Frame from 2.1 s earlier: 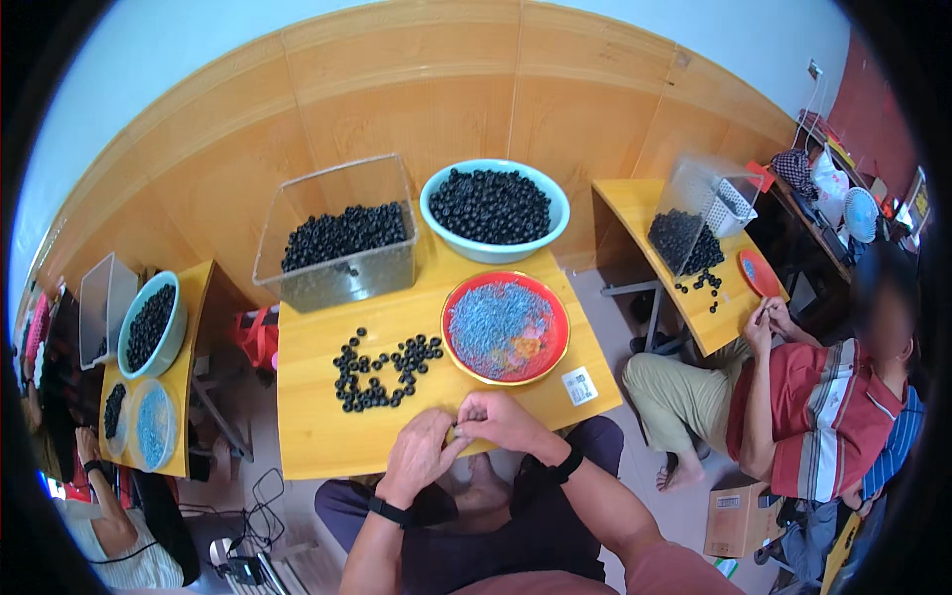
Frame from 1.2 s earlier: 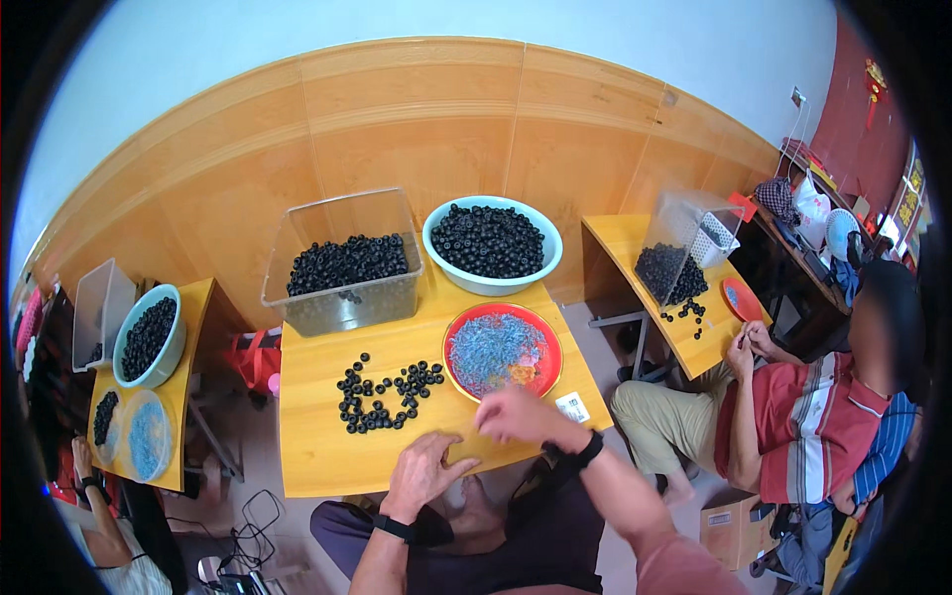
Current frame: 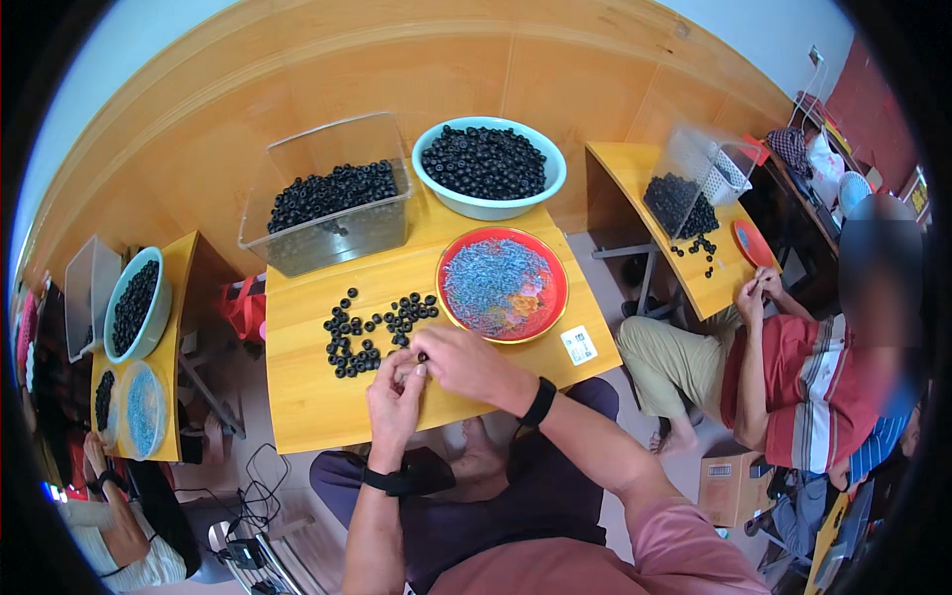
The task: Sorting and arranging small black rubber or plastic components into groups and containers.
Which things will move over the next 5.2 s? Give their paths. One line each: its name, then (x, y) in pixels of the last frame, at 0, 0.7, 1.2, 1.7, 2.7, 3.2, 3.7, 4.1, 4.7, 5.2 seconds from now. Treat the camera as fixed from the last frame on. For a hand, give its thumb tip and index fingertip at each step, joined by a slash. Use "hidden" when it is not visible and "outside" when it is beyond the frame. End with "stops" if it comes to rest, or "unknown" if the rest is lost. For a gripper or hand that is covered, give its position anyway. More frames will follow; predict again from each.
black plastic wheel: (422, 357) (423, 372) (428, 373) (414, 354) (413, 348) (412, 333) (414, 335) (411, 332) (402, 342) (412, 337)
left hand: (417, 366)/(410, 355) (428, 377)/(418, 372) (431, 378)/(423, 376) (419, 360)/(409, 355) (418, 353)/(410, 349) (420, 339)/(413, 334) (420, 342)/(413, 334) (415, 338)/(408, 332) (407, 347)/(400, 342) (418, 342)/(408, 337)
right hand: (428, 363)/(423, 351) (548, 283)/(549, 286) (543, 305)/(540, 301) (502, 354)/(509, 350) (506, 351)/(505, 345) (510, 337)/(506, 335) (509, 336)/(505, 333) (506, 335)/(503, 330) (497, 351)/(490, 345) (509, 342)/(503, 333)

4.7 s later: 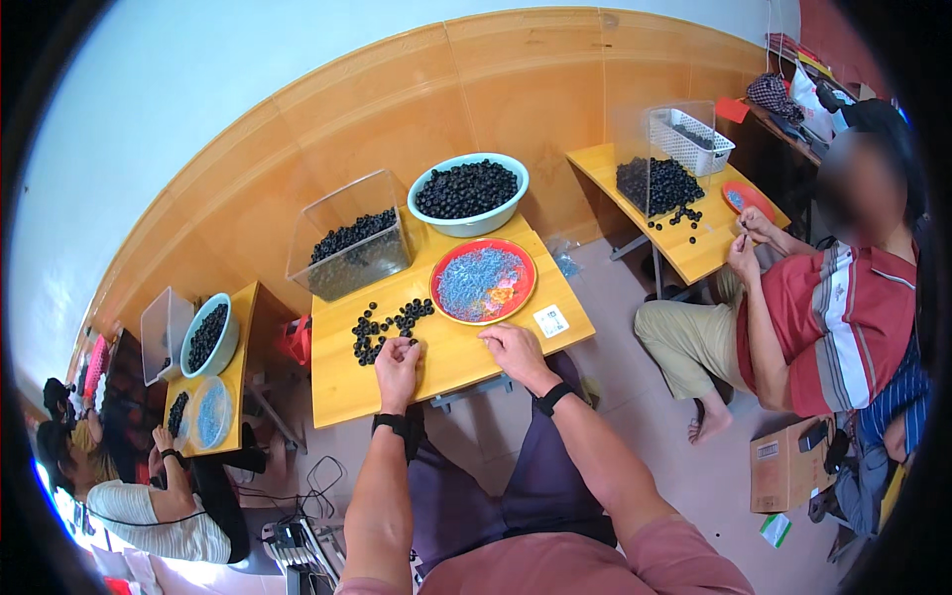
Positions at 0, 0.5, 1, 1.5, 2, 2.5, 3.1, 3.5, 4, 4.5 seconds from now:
black plastic wheel: (412, 342) (421, 338) (440, 336) (429, 341) (427, 342) (426, 348) (417, 366) (418, 361) (437, 365) (440, 368)
left hand: (416, 345)/(411, 343) (426, 342)/(419, 340) (440, 340)/(434, 337) (433, 345)/(426, 342) (431, 345)/(425, 342) (429, 350)/(423, 347) (420, 370)/(413, 367) (421, 366)/(414, 362) (439, 369)/(431, 363) (441, 373)/(434, 365)
right hand: (487, 340)/(483, 338) (497, 333)/(493, 327) (517, 325)/(515, 324) (514, 331)/(510, 330) (644, 302)/(660, 271) (561, 276)/(551, 265) (500, 340)/(493, 334) (502, 343)/(502, 336) (466, 361)/(470, 354) (472, 338)/(473, 334)

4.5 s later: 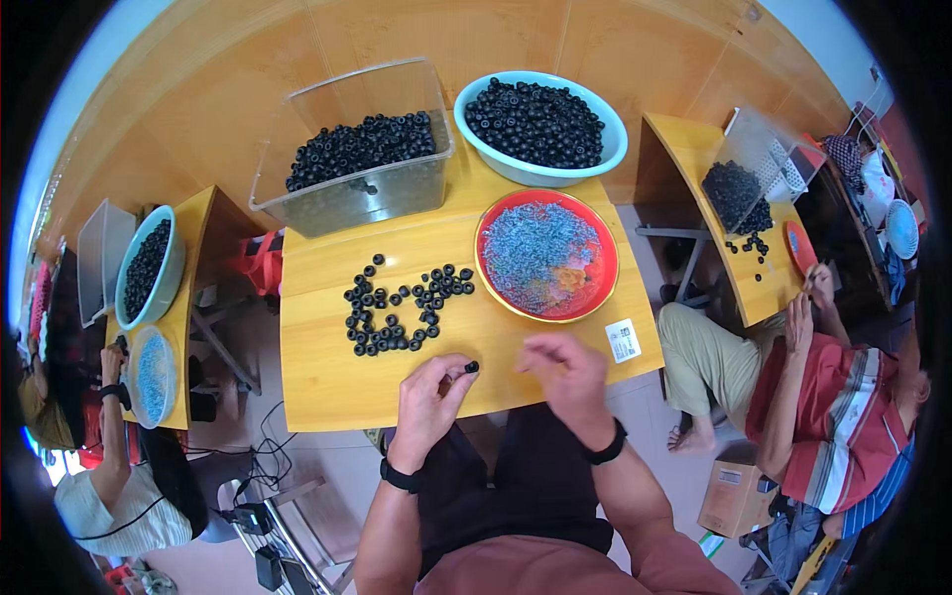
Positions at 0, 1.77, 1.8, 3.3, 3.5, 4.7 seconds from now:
right hand: (532, 347)/(534, 341) (487, 360)/(489, 358) (486, 361)/(488, 359) (440, 312)/(437, 311) (447, 307)/(442, 306) (488, 361)/(487, 350)

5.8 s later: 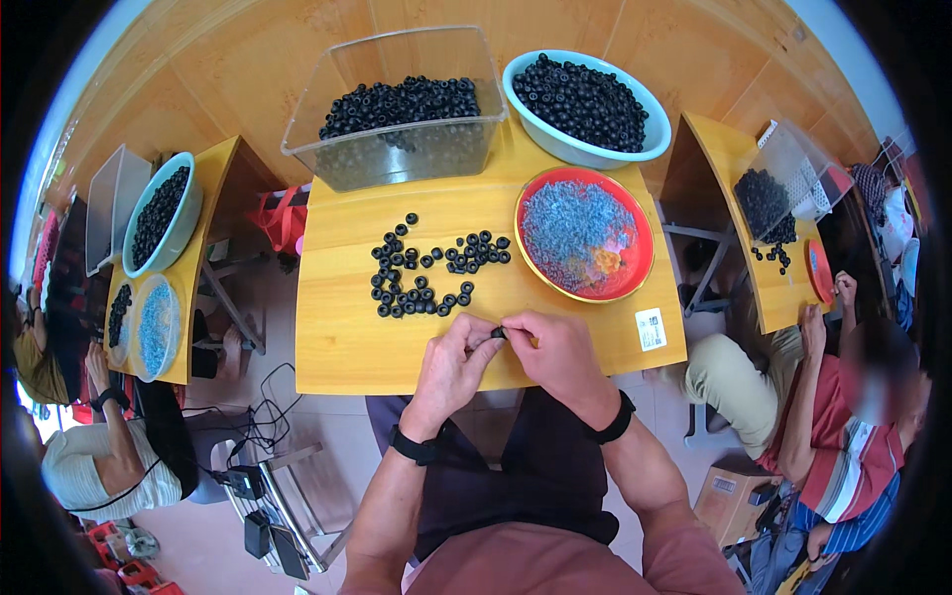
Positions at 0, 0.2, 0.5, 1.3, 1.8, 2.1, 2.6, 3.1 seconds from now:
black plastic wheel: (497, 332) (491, 327) (490, 327) (508, 355) hidden hidden hidden hidden
left hand: (496, 341)/(487, 331) (493, 334)/(484, 330) (492, 330)/(484, 326) (523, 365)/(496, 353) (515, 366)/(501, 361) (524, 364)/(508, 348) (524, 356)/(508, 351) (482, 333)/(478, 321)
right hand: (510, 329)/(510, 326) (505, 325)/(501, 321) (505, 332)/(501, 323) (509, 345)/(515, 341) (509, 357)/(513, 353) (545, 321)/(543, 315) (506, 261)/(500, 256) (500, 298)/(493, 288)

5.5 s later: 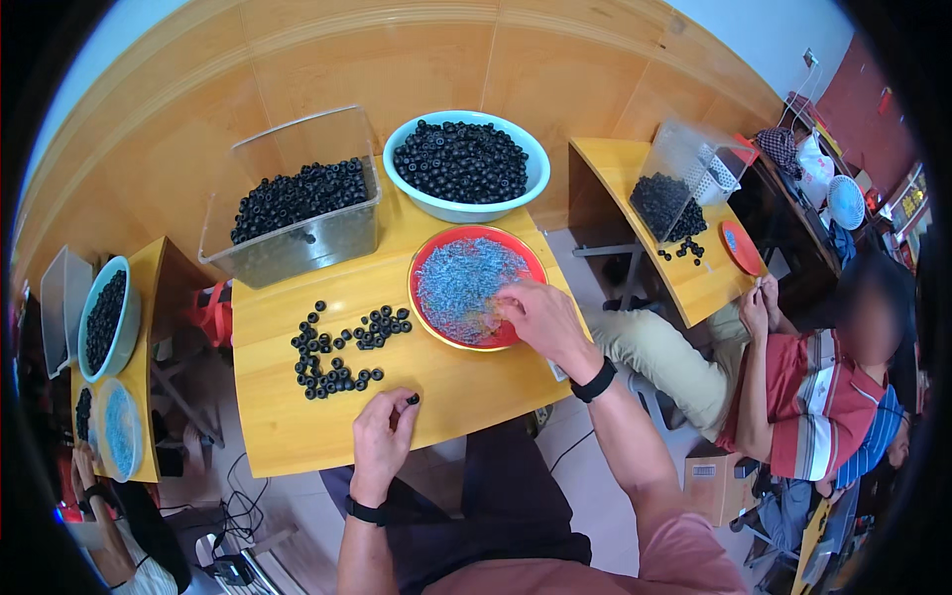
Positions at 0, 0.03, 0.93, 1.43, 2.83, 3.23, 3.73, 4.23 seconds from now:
right hand: (514, 302)/(508, 298) (516, 300)/(510, 297) (513, 311)/(510, 308) (507, 305)/(507, 301) (505, 325)/(501, 320) (502, 322)/(497, 316) (439, 393)/(442, 382) (436, 387)/(443, 380)

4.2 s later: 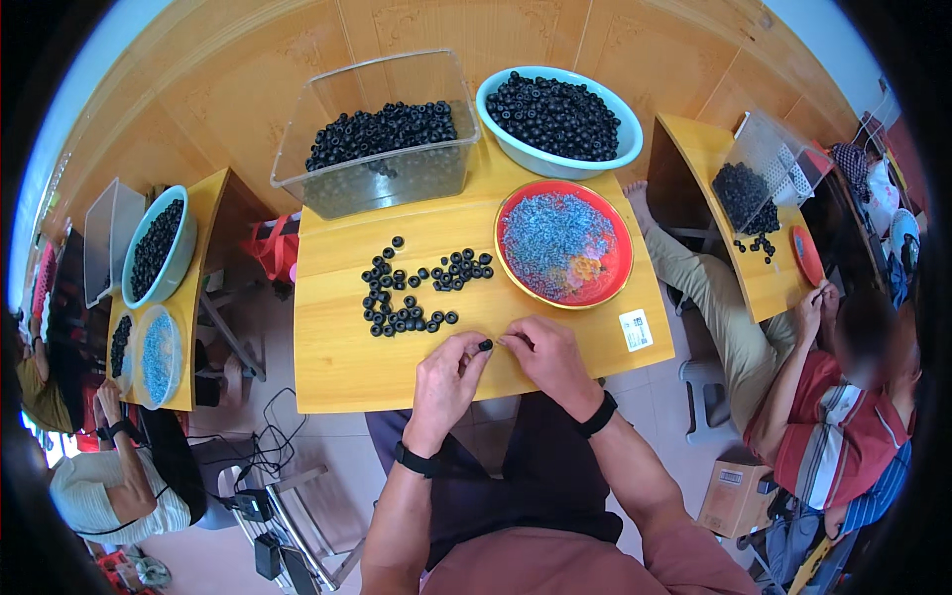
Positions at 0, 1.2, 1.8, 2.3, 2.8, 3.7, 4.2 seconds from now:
right hand: (506, 341)/(514, 334) (463, 285)/(464, 282) (478, 298)/(477, 296) (505, 340)/(511, 333) (508, 344)/(506, 333) (500, 340)/(496, 335) (492, 348)/(481, 335)

